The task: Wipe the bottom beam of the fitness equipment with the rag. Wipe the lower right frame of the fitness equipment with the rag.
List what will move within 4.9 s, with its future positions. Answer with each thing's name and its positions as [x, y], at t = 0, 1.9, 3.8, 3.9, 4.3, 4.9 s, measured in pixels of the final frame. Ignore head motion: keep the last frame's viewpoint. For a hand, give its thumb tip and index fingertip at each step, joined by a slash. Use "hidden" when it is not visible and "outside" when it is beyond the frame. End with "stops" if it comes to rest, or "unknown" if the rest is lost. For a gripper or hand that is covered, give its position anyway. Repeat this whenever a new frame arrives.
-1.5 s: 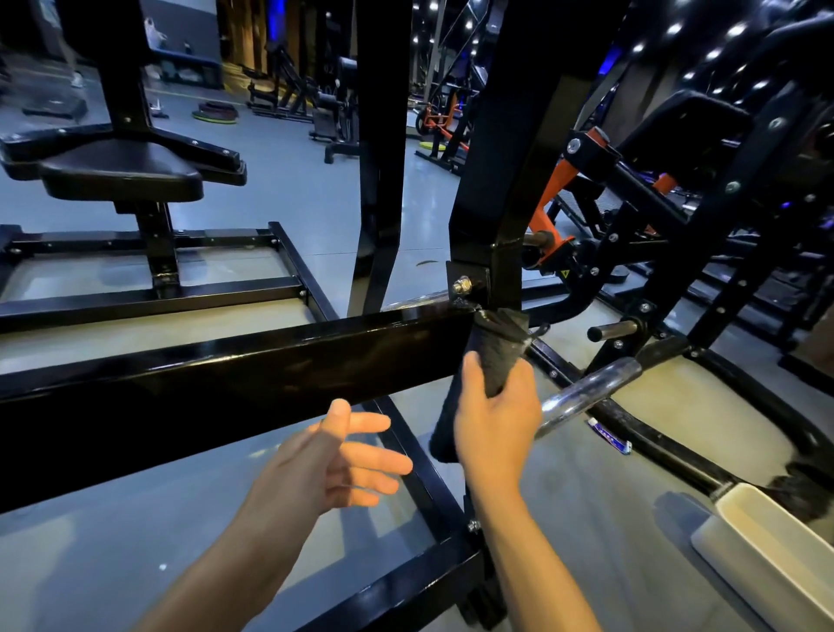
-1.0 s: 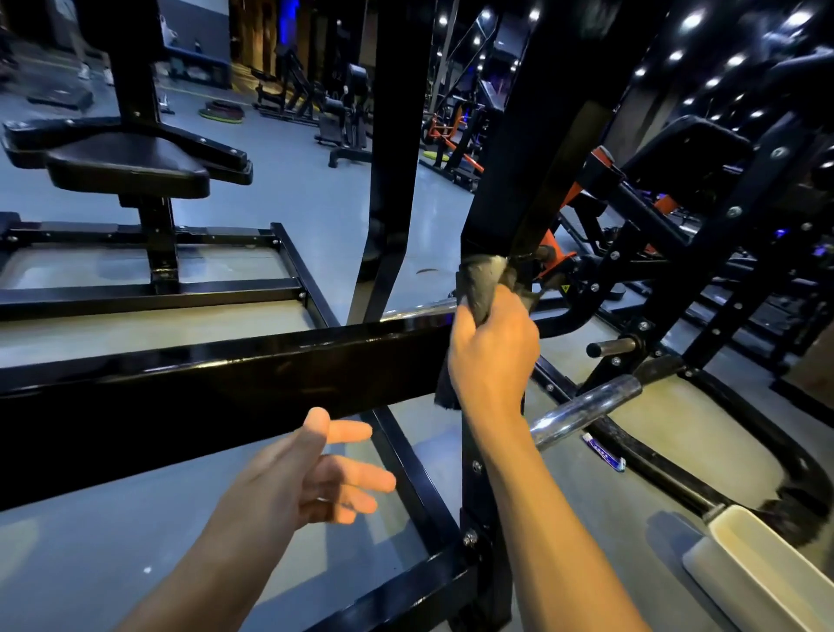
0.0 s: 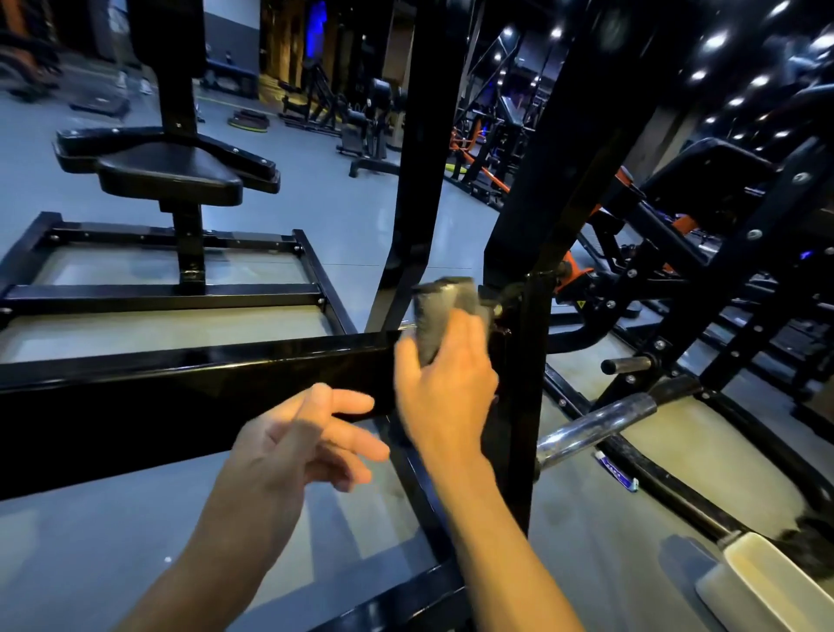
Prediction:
dark gray rag with yellow inner side: [446, 319] [328, 359] hidden [170, 369] [155, 348] [331, 189]
left hand: [329, 380]/[369, 407] outside [3, 374]/outside outside outside [193, 136]/[225, 216]
right hand: [409, 327]/[429, 324] [347, 333]/[351, 369] unknown

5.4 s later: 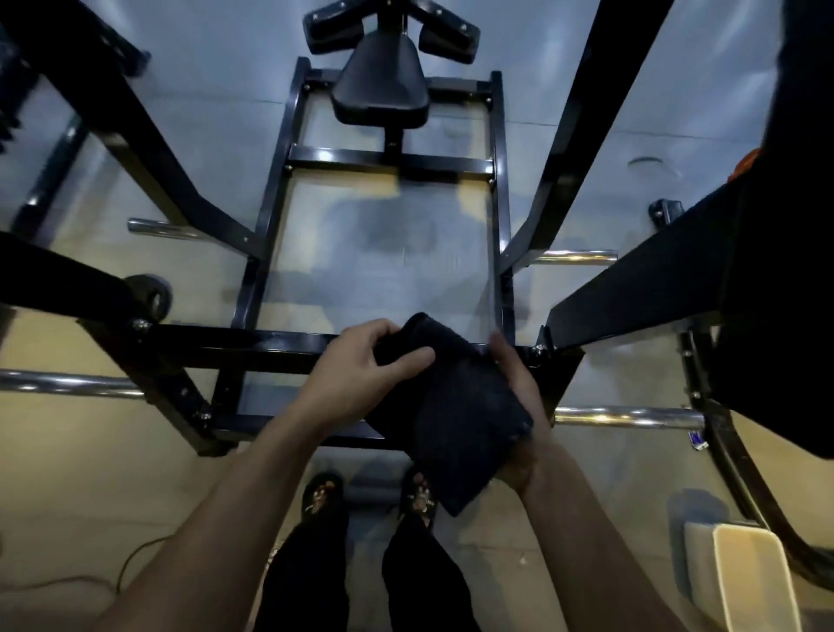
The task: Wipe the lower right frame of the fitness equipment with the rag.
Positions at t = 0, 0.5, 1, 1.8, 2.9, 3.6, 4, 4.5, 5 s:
dark gray rag with yellow inner side: [450, 410] [440, 426] [458, 489] [501, 413] [544, 460] [495, 438] [511, 432] [585, 418] [772, 187]
left hand: [440, 351]/[418, 353] [420, 357]/[397, 369] [429, 451]/[411, 392] [512, 343]/[523, 381] [531, 473]/[553, 438] [462, 366]/[490, 344] [514, 359]/[515, 337] [621, 374]/[577, 327] outside/[813, 23]
right hand: [487, 332]/[437, 359] [527, 380]/[477, 372] [546, 392]/[478, 407] [595, 402]/[552, 386] [517, 518]/[527, 411] [523, 570]/[572, 532] [599, 547]/[667, 529] [613, 436]/[594, 425] [766, 514]/[682, 457]

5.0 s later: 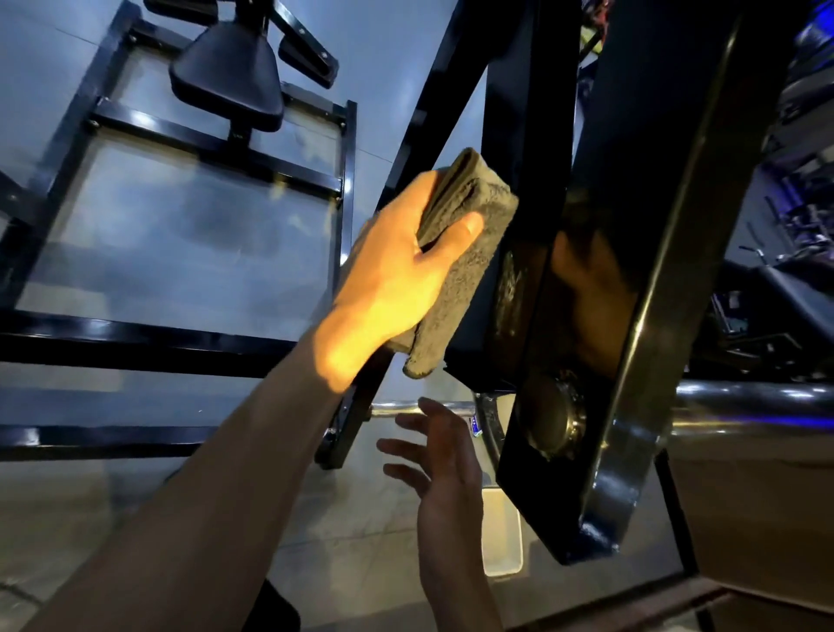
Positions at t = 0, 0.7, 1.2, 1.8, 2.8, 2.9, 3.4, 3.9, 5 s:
dark gray rag with yellow inner side: [450, 254] [480, 262] [482, 277] [462, 382] [465, 435] [467, 427] [501, 377] [501, 314] [490, 295]
left hand: [470, 214]/[466, 185] [498, 220]/[496, 170] [503, 238]/[497, 186] [480, 348]/[482, 305] [491, 389]/[490, 337] [496, 375]/[497, 331] [532, 323]/[528, 275] [538, 243]/[508, 231] [513, 238]/[509, 211]
right hand: [441, 418]/[416, 399] [449, 433]/[418, 416] [481, 482]/[442, 444] [695, 348]/[685, 278] [696, 324]/[670, 266] [697, 324]/[671, 266] [725, 324]/[685, 261] [724, 311]/[739, 239] [725, 309]/[766, 231]

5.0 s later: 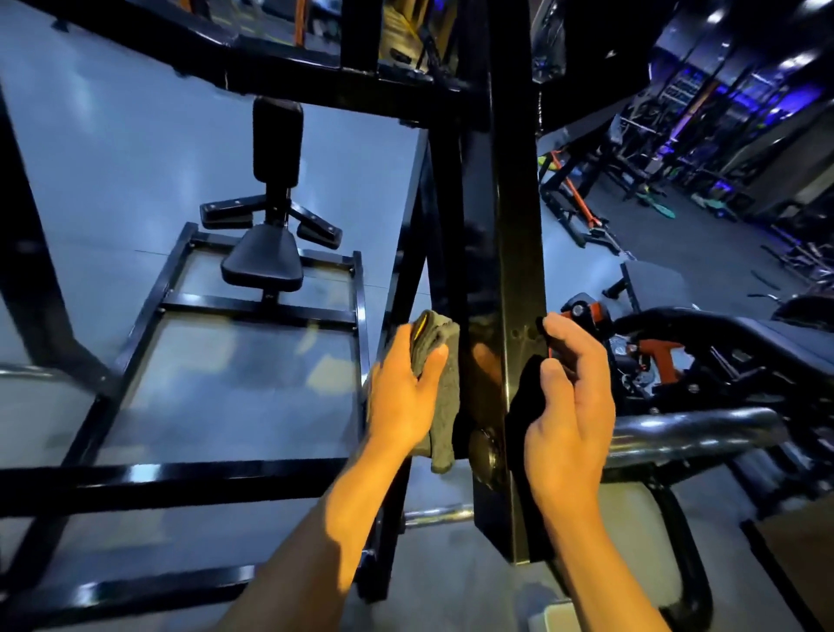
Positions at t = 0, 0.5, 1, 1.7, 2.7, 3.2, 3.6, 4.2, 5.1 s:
dark gray rag with yellow inner side: [437, 384] [441, 391] [443, 484] [19, 514] outside outside outside outside outside
left hand: [442, 347]/[437, 331] [451, 356]/[441, 330] [455, 441]/[455, 414] [48, 456]/[18, 404] outside outside unknown
right hand: [549, 366]/[547, 323] [546, 367]/[543, 324] [546, 370]/[546, 326] [49, 495]/[66, 430] outside outside outside outside outside

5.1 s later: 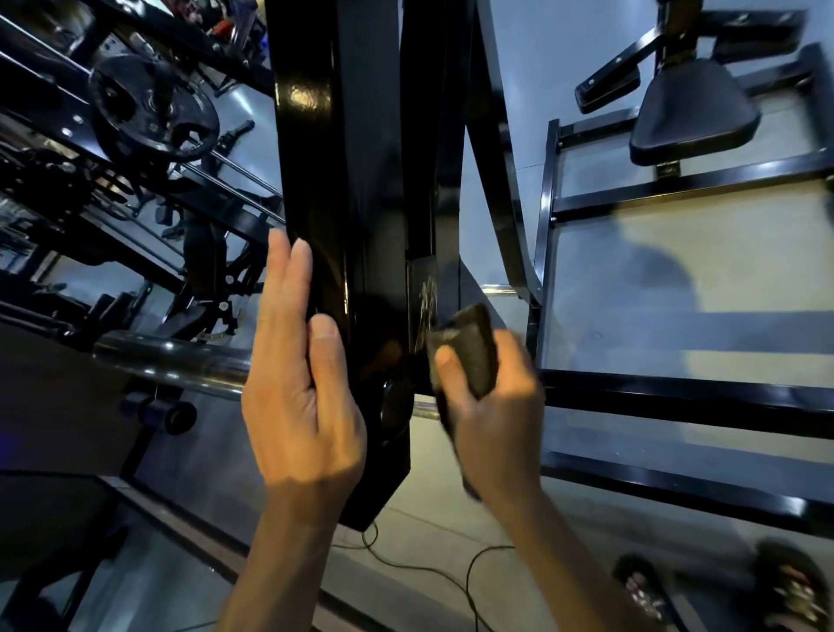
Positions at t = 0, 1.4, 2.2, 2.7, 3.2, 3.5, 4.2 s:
dark gray rag with yellow inner side: [465, 371] [465, 344] [447, 327] [463, 297] [446, 316] [441, 303] [497, 524]
left hand: [315, 321]/[294, 255] [313, 316]/[291, 248] [311, 313]/[289, 245] [314, 314]/[292, 247] [313, 311]/[289, 241] [308, 310]/[288, 245] [305, 341]/[293, 264]
right hand: [447, 349]/[461, 336] [443, 317]/[456, 313] [426, 305]/[444, 295] [448, 254]/[466, 251] [427, 261]/[435, 252] [423, 257]/[437, 246] [536, 438]/[510, 430]

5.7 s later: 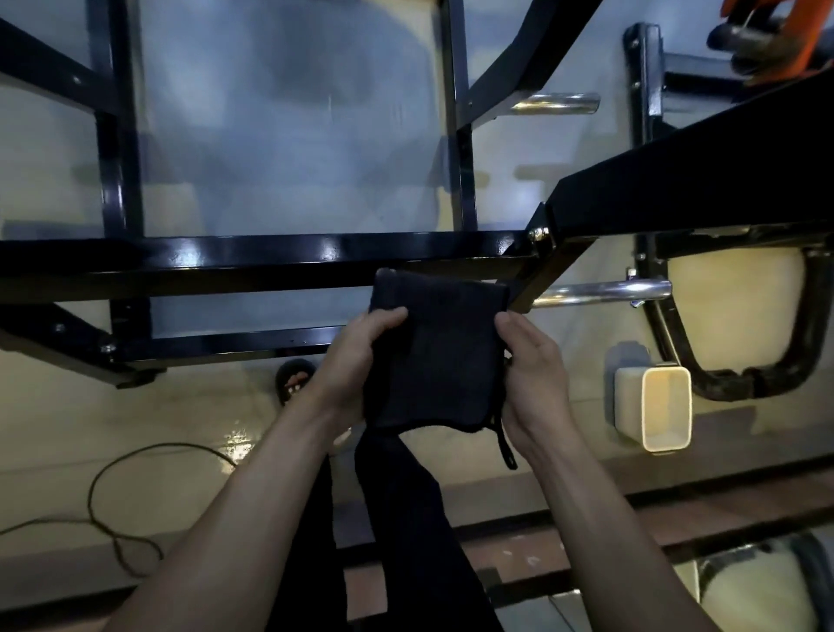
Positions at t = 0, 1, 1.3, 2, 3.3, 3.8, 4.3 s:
dark gray rag with yellow inner side: [437, 354] [456, 301] [481, 296] [500, 295] [229, 336] outside outside
left hand: [410, 313]/[425, 316] [452, 269]/[465, 265] [478, 254]/[494, 253] [507, 260]/[517, 257] unknown
right hand: [496, 318]/[473, 317] [505, 270]/[495, 263] [524, 266]/[504, 257] [540, 286]/[522, 278] [172, 264]/[188, 261] outside outside

